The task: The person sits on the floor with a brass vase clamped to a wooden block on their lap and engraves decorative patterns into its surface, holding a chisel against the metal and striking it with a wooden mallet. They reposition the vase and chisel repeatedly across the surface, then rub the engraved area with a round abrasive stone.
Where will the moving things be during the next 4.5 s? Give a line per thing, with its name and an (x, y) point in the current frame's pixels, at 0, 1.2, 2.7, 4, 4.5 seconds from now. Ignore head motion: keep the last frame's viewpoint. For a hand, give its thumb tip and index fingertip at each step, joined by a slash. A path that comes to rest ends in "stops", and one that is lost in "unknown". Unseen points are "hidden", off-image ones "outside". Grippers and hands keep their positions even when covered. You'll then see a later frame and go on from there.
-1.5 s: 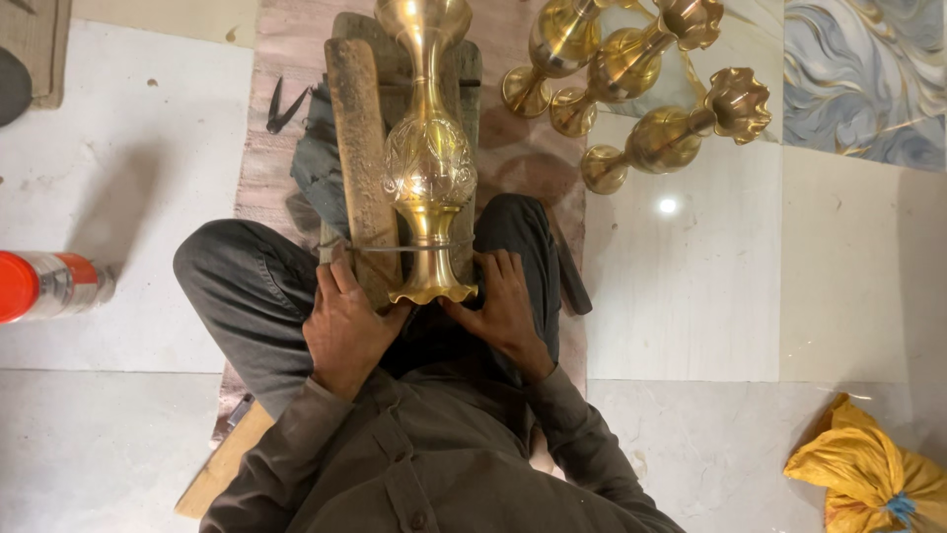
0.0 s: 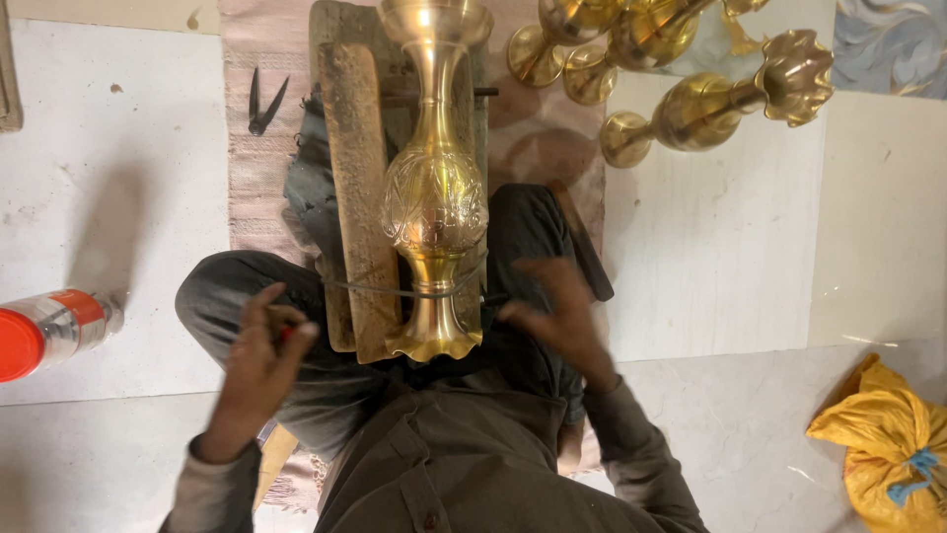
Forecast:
wooden mallet: (583, 244) (468, 145) (496, 186) (504, 187) (544, 177)
small metal chisel with red band: (287, 335) (434, 249) (461, 236) hidden (460, 229)
left hand: (324, 326)/(285, 276) (437, 210)/(415, 186) (459, 250)/(461, 221) (450, 249)/(454, 223) (448, 249)/(456, 217)
right hand: (506, 306)/(521, 266) (445, 266)/(466, 239) (578, 239)/(559, 201) (610, 237)/(599, 209) (626, 258)/(629, 223)

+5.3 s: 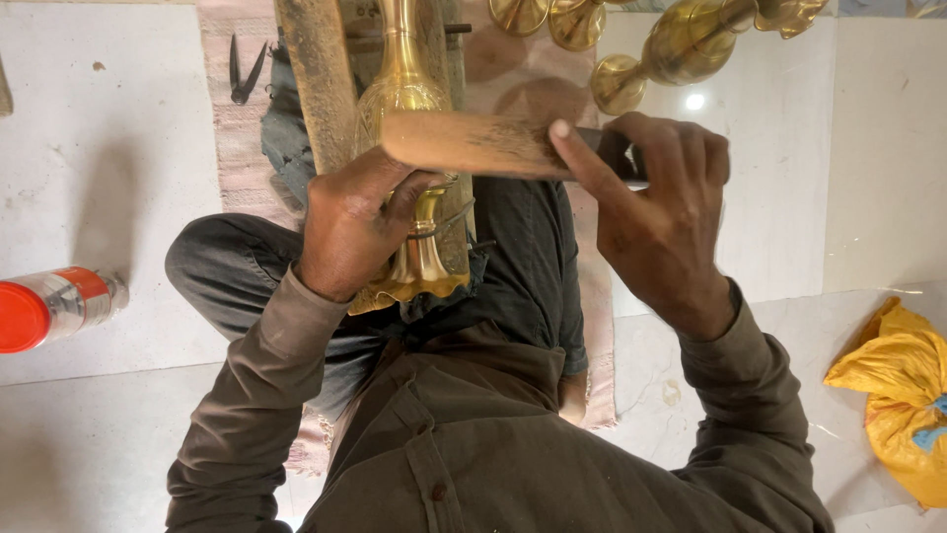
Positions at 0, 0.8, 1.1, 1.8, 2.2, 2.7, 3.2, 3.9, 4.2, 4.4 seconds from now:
wooden mallet: (506, 147) (513, 143) (525, 136) (535, 133) (492, 148) (494, 159) (527, 129) (503, 156) (536, 144) (487, 155)
right hand: (603, 163)/(555, 133) (601, 174)/(567, 132) (606, 175)/(580, 128) (600, 181)/(603, 127) (590, 166)/(538, 136) (595, 175)/(554, 154) (583, 180)/(593, 120) (590, 170)/(567, 137) (583, 179)/(597, 131) (589, 178)/(542, 155)

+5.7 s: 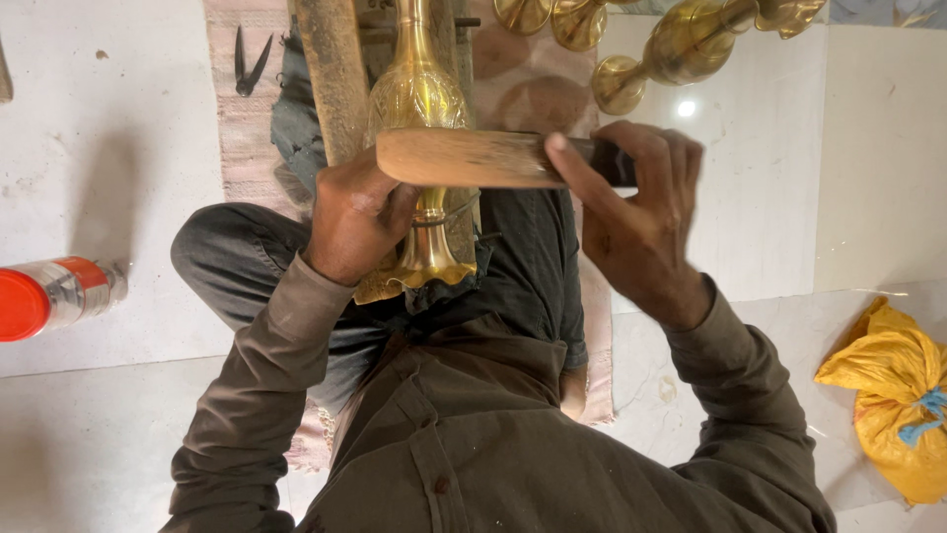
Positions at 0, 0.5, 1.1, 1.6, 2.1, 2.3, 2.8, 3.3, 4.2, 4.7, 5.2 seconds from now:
wooden mallet: (500, 158) (527, 155) (507, 154) (536, 172) (507, 164) (526, 168) (519, 163) (524, 173) (528, 148) (531, 161) (542, 175)
small metal chisel with red band: hidden hidden hidden hidden hidden hidden hidden hidden (362, 102) (455, 85) (493, 133)
left hand: (422, 176)/(427, 148) (431, 177)/(437, 147) (432, 178)/(440, 148) (420, 182)/(437, 147) (424, 176)/(435, 153) (418, 180)/(434, 152) (431, 176)/(445, 161) (421, 183)/(441, 155) (387, 108)/(372, 84) (448, 119)/(460, 78) (469, 154)/(515, 107)
right hand: (593, 169)/(558, 146) (595, 175)/(591, 131) (598, 182)/(560, 156) (597, 182)/(592, 144) (602, 178)/(557, 157) (612, 183)/(578, 162) (607, 181)/(575, 162) (604, 181)/(568, 160) (597, 195)/(570, 149) (551, 219)/(562, 157) (556, 225)/(563, 165)

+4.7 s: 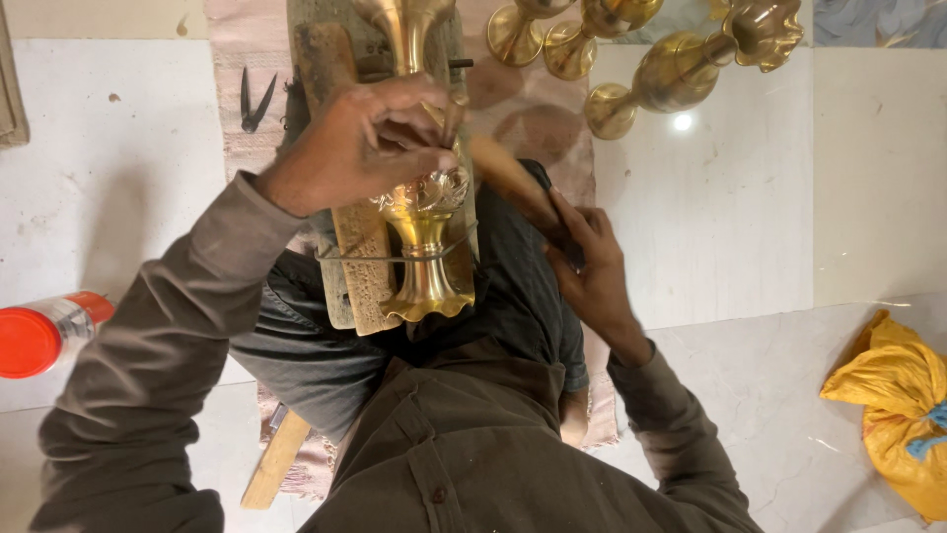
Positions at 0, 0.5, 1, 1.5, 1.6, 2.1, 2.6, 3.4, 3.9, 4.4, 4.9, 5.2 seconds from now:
wooden mallet: (525, 192) (537, 204) (596, 192) (629, 191) (572, 201) (598, 202) (632, 193) (595, 206) (619, 204) (645, 184) (595, 192) (622, 195)
small metal chisel with red band: (450, 127) (488, 169) (491, 172) (496, 175) (495, 176) (499, 170) (501, 169) stops
left hand: (443, 159)/(454, 121) (464, 190)/(508, 144) (469, 186)/(509, 151) (475, 190)/(515, 157) (473, 189)/(511, 155) (480, 188)/(523, 152) (480, 188)/(522, 153) (480, 189)/(524, 144) (482, 186)/(525, 148) (477, 179)/(518, 140) stops
right hand: (547, 247)/(555, 189) (552, 252)/(556, 196) (575, 249)/(601, 198) (589, 242)/(627, 192) (587, 248)/(600, 202) (586, 250)/(616, 205) (587, 246)/(624, 198) (588, 249)/(615, 201) (591, 243)/(623, 193) (593, 241)/(636, 192) (586, 238)/(600, 201) (596, 240)/(630, 190)

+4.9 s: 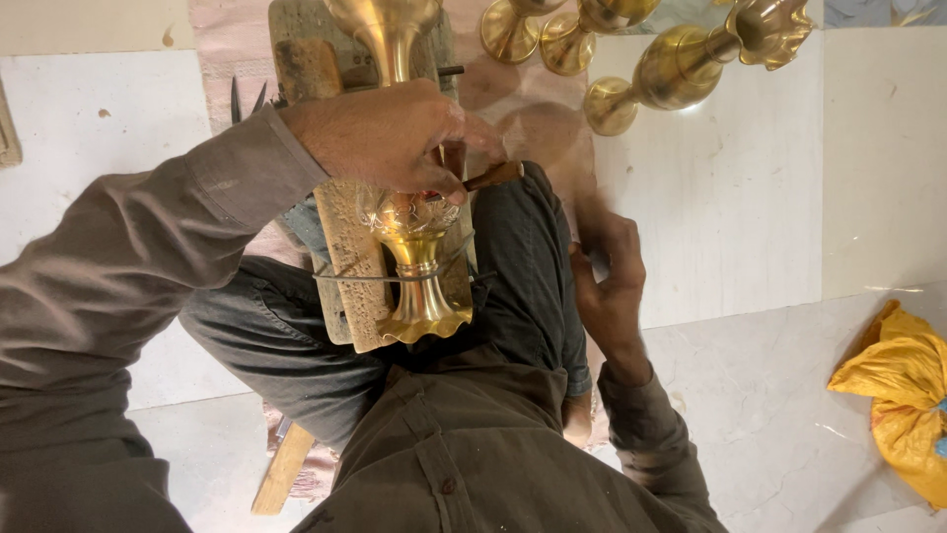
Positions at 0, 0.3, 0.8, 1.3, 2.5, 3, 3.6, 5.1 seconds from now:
wooden mallet: (583, 200) (610, 204) (627, 189) (559, 195) (627, 186) (616, 190) (646, 168) (607, 178)
small metal chisel with red band: (482, 179) (483, 177) (481, 177) (480, 175) (479, 170) (479, 170) (477, 169) (468, 164)
left hand: (462, 200)/(503, 154) (463, 198)/(504, 151) (463, 199)/(504, 154) (456, 198)/(494, 151) (461, 193)/(500, 145) (459, 192)/(503, 148) (456, 191)/(495, 142) (448, 185)/(482, 138)
right hand: (575, 247)/(588, 210) (584, 249)/(618, 199) (579, 247)/(621, 192) (574, 246)/(589, 198) (586, 234)/(628, 183) (578, 236)/(617, 182) (586, 235)/(633, 178) (580, 225)/(609, 178)

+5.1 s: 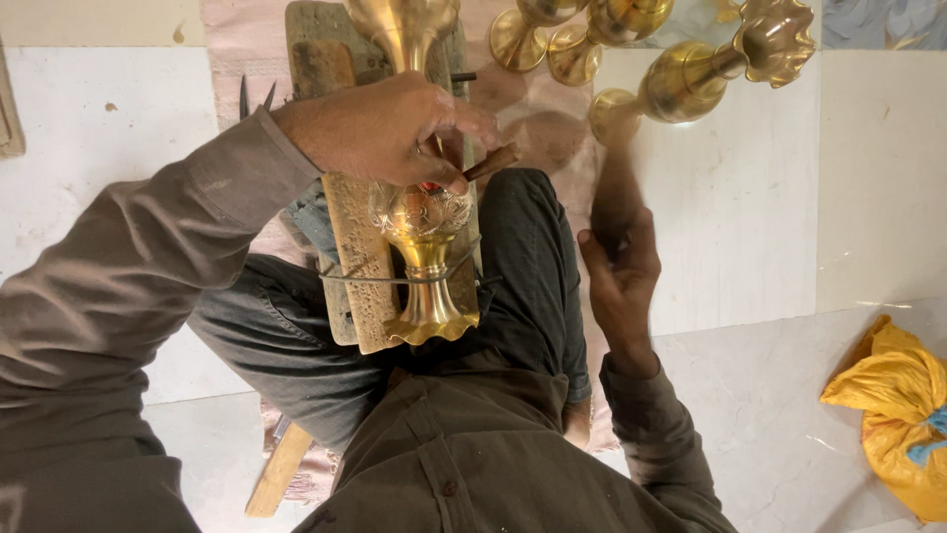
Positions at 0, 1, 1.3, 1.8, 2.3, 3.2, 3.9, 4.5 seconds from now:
wooden mallet: (617, 185) (662, 159) (566, 175) (560, 168) (560, 161) (602, 171) (554, 150) (634, 124)
small metal chisel with red band: (479, 167) (476, 167) (475, 166) (473, 160) (471, 157) (468, 154) (464, 152) (461, 148)
left hand: (459, 188)/(494, 142) (459, 190)/(498, 139) (455, 186)/(488, 137) (452, 181)/(484, 139) (452, 178)/(484, 137) (445, 176)/(476, 134) (445, 175)/(478, 129) (446, 169)/(482, 117)
right hand: (588, 231)/(619, 186) (595, 228)/(643, 171) (583, 231)/(592, 178) (587, 228)/(596, 176) (587, 221)/(597, 168) (584, 212)/(597, 163) (593, 210)/(595, 155) (588, 201)/(632, 135)

